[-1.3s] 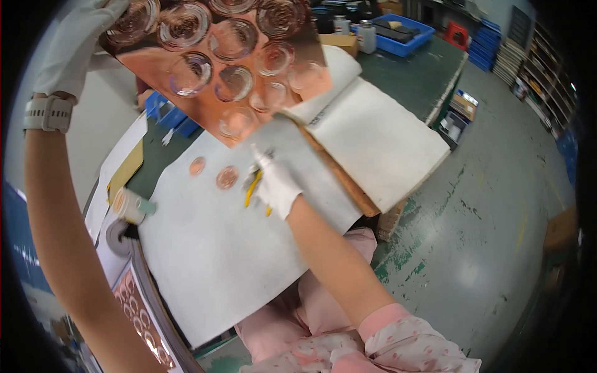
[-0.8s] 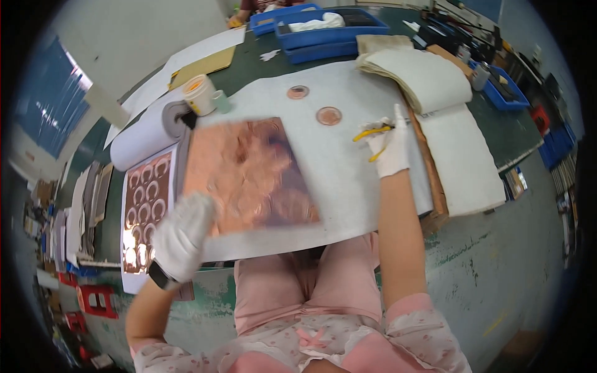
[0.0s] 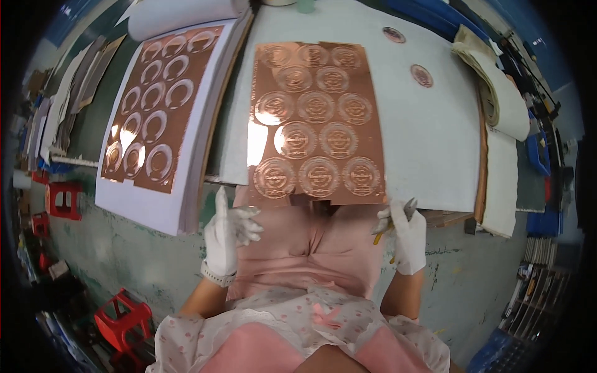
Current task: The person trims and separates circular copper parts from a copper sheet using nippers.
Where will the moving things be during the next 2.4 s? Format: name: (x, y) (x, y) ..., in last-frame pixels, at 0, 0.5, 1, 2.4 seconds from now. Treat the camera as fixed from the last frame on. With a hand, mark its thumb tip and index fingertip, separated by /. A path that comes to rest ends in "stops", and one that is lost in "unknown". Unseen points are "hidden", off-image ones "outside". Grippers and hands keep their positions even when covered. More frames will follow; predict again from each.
yellow-handled nippers: (392, 226) (393, 230) (336, 244) (401, 220)
left hand: (218, 196)/(249, 215) (237, 196)/(236, 173) (263, 182)/(264, 216) (254, 187)/(250, 211)
right hand: (390, 202)/(383, 210) (399, 204)/(390, 215) (342, 221)/(329, 225) (406, 194)/(393, 202)

